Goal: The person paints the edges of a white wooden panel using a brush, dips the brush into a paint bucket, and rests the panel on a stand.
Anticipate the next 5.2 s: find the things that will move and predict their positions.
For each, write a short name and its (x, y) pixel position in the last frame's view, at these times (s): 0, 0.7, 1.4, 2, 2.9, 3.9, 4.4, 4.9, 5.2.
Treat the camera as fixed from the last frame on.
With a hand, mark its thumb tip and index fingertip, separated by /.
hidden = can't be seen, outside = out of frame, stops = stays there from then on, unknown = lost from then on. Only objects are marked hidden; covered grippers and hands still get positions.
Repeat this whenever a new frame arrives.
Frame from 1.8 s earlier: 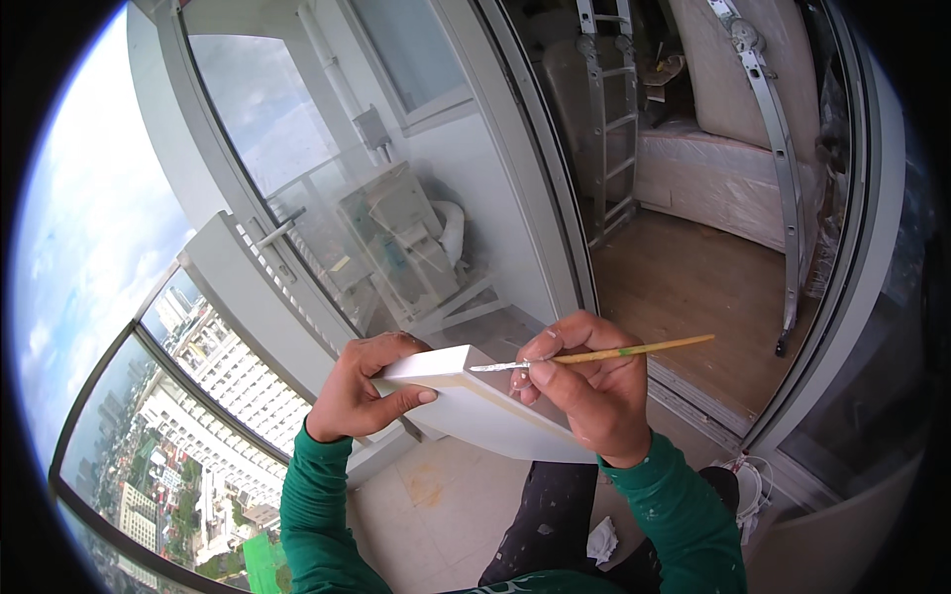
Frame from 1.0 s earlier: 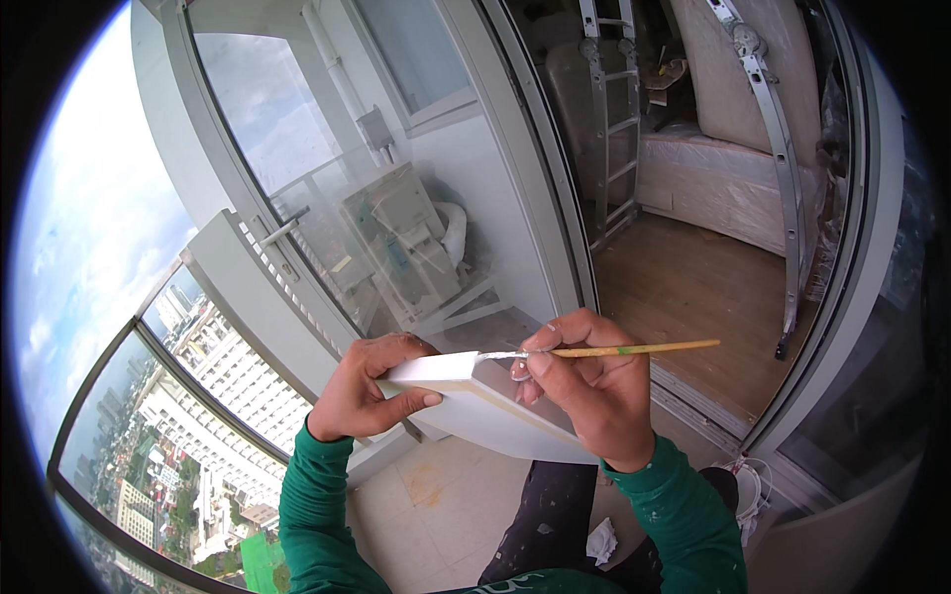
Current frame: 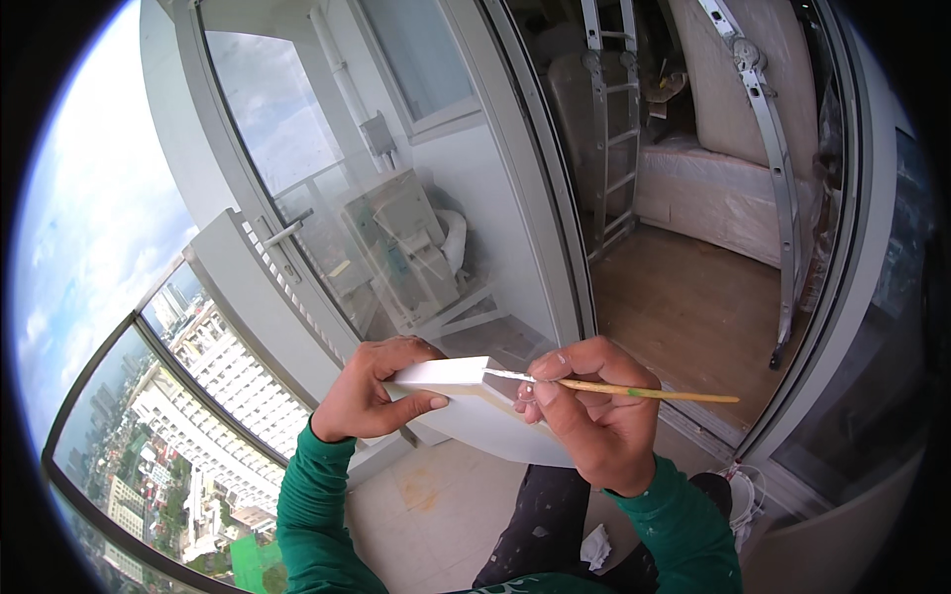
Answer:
white wooden panel with taped borders: (484, 416) (487, 419) (487, 419) (496, 419) (521, 408) (620, 407) (637, 404) (653, 404) (653, 407)
thin paintbrush with yellow handle: (612, 389) (620, 391) (628, 402) (661, 380) (691, 372) (856, 395) (817, 387) (690, 279) (688, 269)
left hand: (444, 406)/(444, 373) (450, 408)/(450, 377) (453, 406)/(456, 375) (468, 400)/(469, 369) (422, 414)/(378, 313) (588, 402)/(576, 376) (619, 402)/(602, 380) (634, 417)/(618, 391) (636, 423)/(623, 395)
right hand: (541, 391)/(538, 377) (544, 397)/(543, 378) (555, 402)/(554, 383) (609, 370)/(607, 340) (617, 381)/(654, 307) (830, 375)/(853, 332) (777, 381)/(765, 347) (637, 333)/(645, 330) (630, 341)/(648, 339)

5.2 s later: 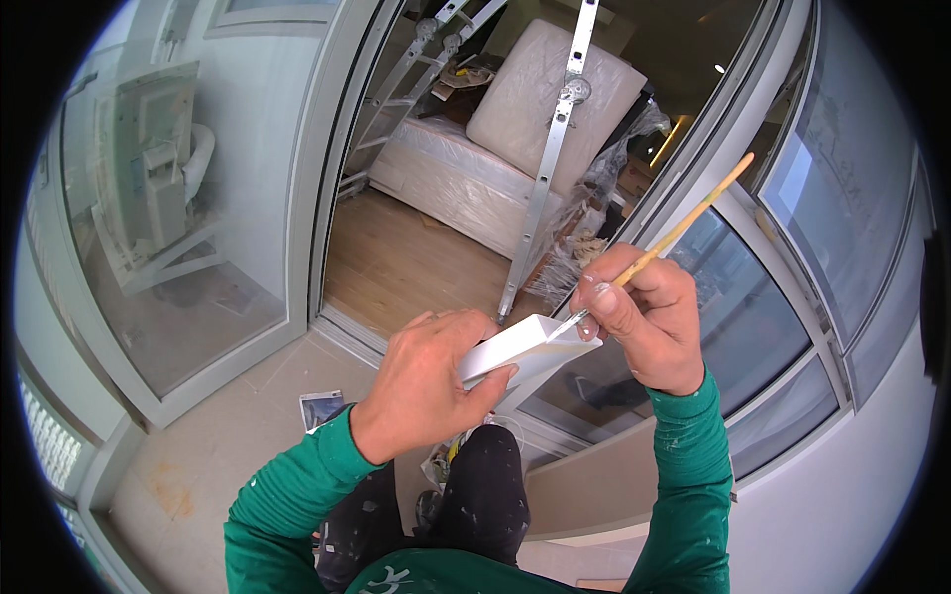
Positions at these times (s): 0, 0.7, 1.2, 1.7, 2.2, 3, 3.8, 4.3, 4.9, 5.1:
white wooden panel with taped borders: (526, 356) (529, 362) (529, 363) (526, 366) (528, 364) (521, 369) (495, 383) (490, 387) (486, 387) (484, 394)
thin paintbrush with yellow handle: (654, 251) (652, 254) (665, 282) (665, 290) (666, 271) (667, 297) (612, 234) (600, 229) (613, 235) (595, 229)
left hand: (505, 373)/(492, 347) (505, 381)/(493, 354) (503, 384)/(493, 356) (504, 386)/(494, 358) (504, 386)/(491, 360) (502, 388)/(488, 361) (472, 392)/(458, 366) (473, 395)/(459, 367) (467, 394)/(453, 367) (465, 394)/(452, 367)
right hand: (587, 294)/(580, 294) (567, 296)/(568, 295) (564, 321)/(567, 309) (559, 340)/(566, 322) (565, 310)/(570, 301) (568, 344)/(570, 331) (559, 291)/(543, 308) (545, 294)/(523, 305) (555, 286)/(531, 295) (538, 307)/(518, 309)

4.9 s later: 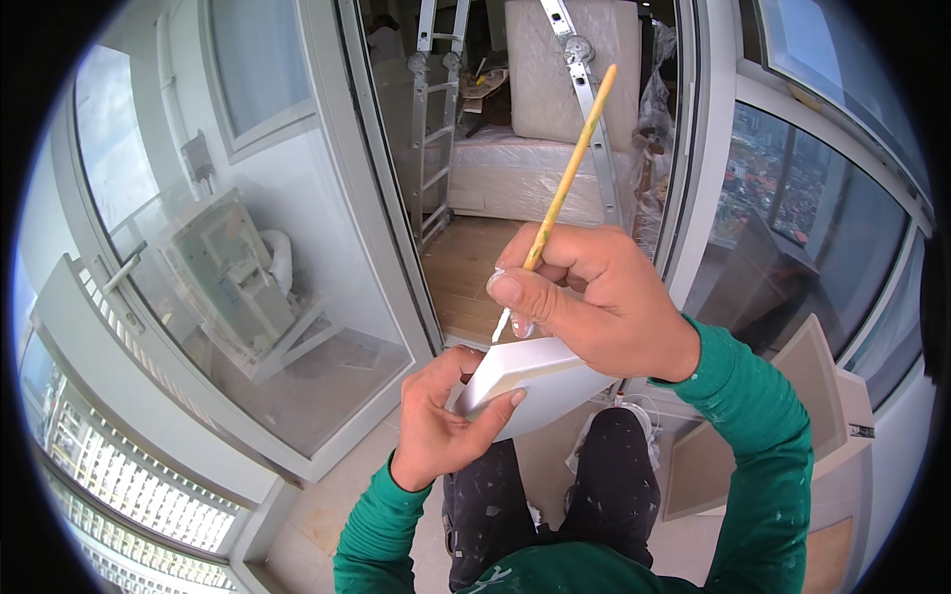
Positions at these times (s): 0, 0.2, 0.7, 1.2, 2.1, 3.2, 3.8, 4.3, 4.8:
white wooden panel with taped borders: (532, 383) (532, 390) (533, 388) (531, 358) (443, 341) (440, 353) (618, 306) (842, 389) (851, 413)
thin paintbrush with yellow handle: (556, 208) (533, 212) (523, 203) (776, 220) (587, 336) (553, 365) (703, 380) (862, 470) (875, 475)
left hand: (516, 394)/(497, 372) (513, 395)/(496, 372) (511, 395)/(491, 375) (454, 373)/(431, 337) (337, 326)/(334, 312) (365, 414)/(358, 402) (497, 352)/(495, 331) (771, 335)/(764, 329) (832, 352)/(820, 358)
right hand: (497, 288)/(503, 297) (484, 314)/(495, 314) (474, 300)/(488, 294) (777, 222)/(741, 207) (580, 345)/(565, 340) (534, 393)/(538, 372) (675, 395)/(674, 393) (837, 463)/(837, 457) (862, 465)/(858, 476)

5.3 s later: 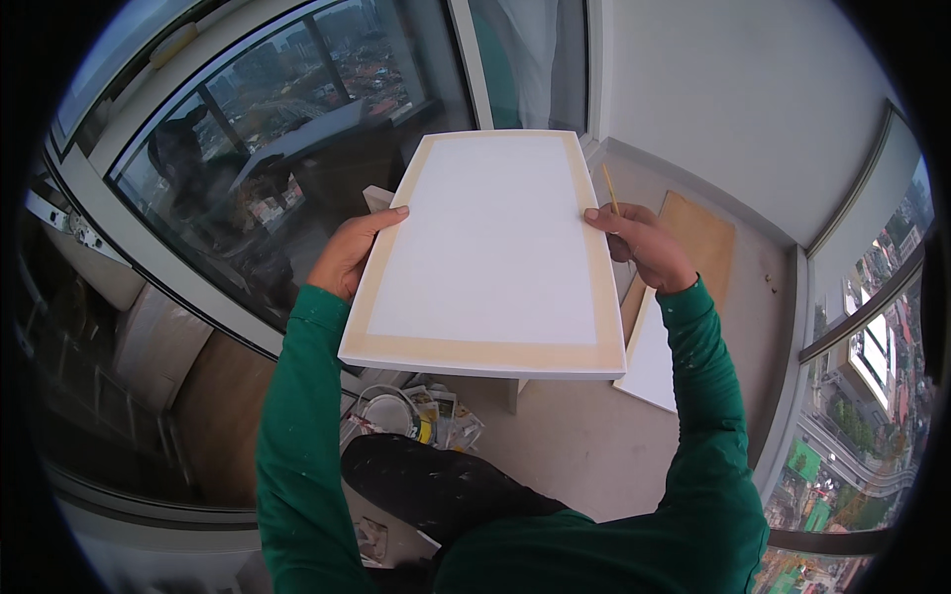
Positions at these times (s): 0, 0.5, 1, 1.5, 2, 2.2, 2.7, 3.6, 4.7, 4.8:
thin paintbrush with yellow handle: (614, 200) (611, 202) (627, 199) (613, 352) (541, 429) (608, 446) (673, 441) stops
left hand: (403, 209)/(414, 224) (408, 208)/(418, 224) (364, 196)/(399, 231) (276, 346)/(310, 358) (281, 463)/(285, 465) (289, 427)/(294, 425) (390, 389)/(378, 380) (392, 402)/(376, 391) stops
right hand: (587, 212)/(595, 232) (590, 210)/(597, 235) (619, 198)/(609, 232) (601, 334)/(597, 344) (529, 430)/(523, 437) (581, 446)/(571, 444) (660, 408)/(659, 411) (655, 400)/(654, 404) stops

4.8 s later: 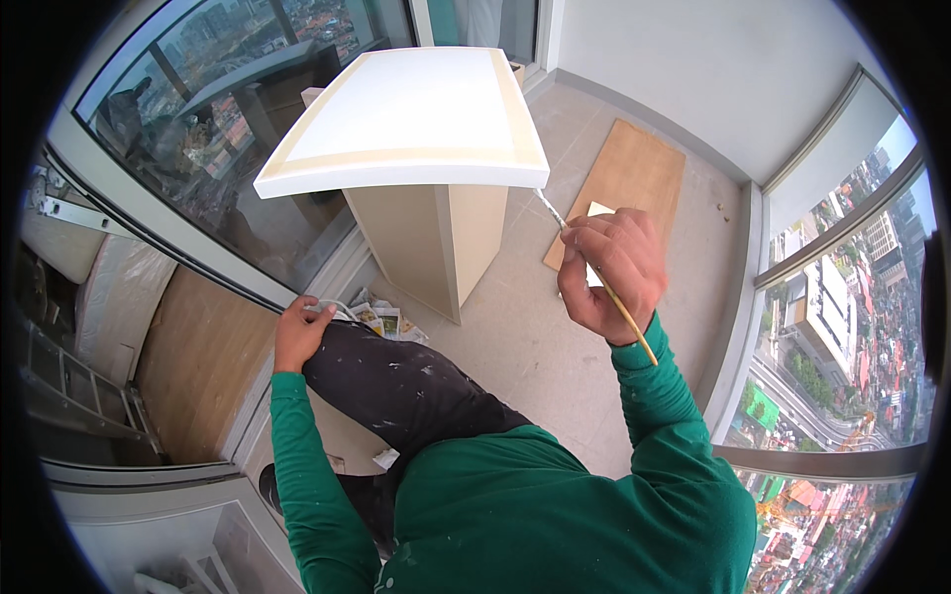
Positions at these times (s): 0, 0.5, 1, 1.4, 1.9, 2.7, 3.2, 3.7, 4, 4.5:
thin paintbrush with yellow handle: (602, 278) (609, 271) (611, 280) (479, 336) (438, 324) (462, 318) (424, 320) (361, 328) hidden hidden
left hand: (331, 309)/(315, 304) (330, 309)/(313, 304) (331, 311)/(313, 308) (326, 317)/(312, 318) (316, 261)/(275, 224) (372, 258)/(327, 210) (246, 473)/(237, 475) (317, 591)/(319, 583) (471, 584)/(481, 569) (535, 562)/(530, 539)
right hand: (584, 245)/(577, 239) (587, 240)/(583, 235) (588, 251)/(584, 248) (462, 329)/(456, 323) (424, 324)/(416, 316) (433, 311)/(424, 300) (414, 321)/(410, 314) (356, 335)/(344, 322) (363, 338)/(344, 320) (360, 330)/(344, 314)

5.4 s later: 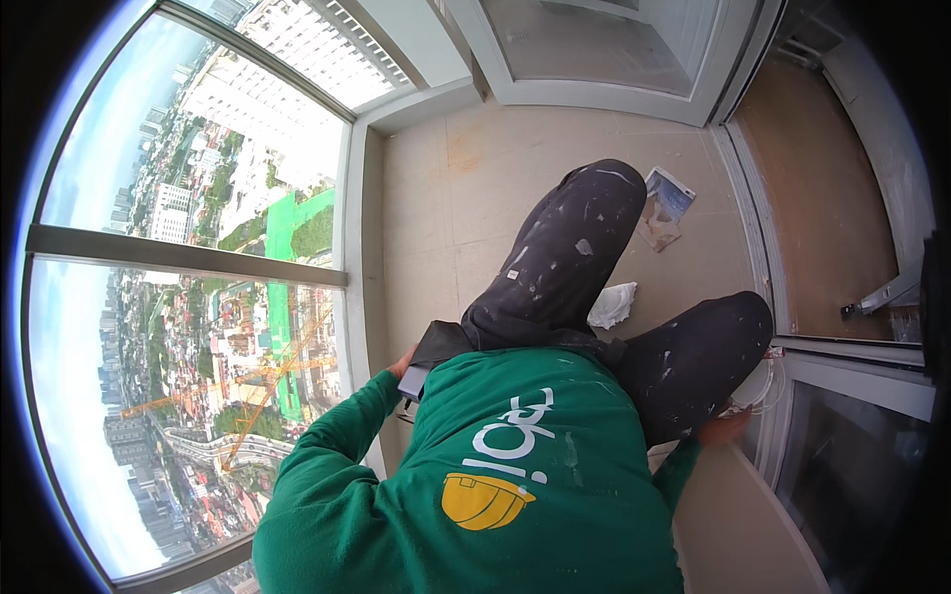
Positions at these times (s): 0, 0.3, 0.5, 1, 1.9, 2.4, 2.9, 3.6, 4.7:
thin paintbrush with yellow handle: (739, 411) (790, 412) (832, 376) (804, 220) (807, 243) (807, 245) (801, 241) stops
left hand: (437, 357)/(448, 356) (431, 383)/(438, 373) (428, 392)/(437, 372) (424, 380)/(437, 368) (449, 339)/(467, 296) (460, 336)/(470, 295) (450, 348)/(476, 291) (448, 347)/(472, 287) (443, 355)/(460, 315)
right hand: (731, 395)/(751, 401) (781, 392)/(801, 402) (828, 354)/(849, 367) (789, 226)/(806, 208) (790, 244)/(810, 229) (789, 247)/(808, 229) (784, 243)/(803, 224) stops

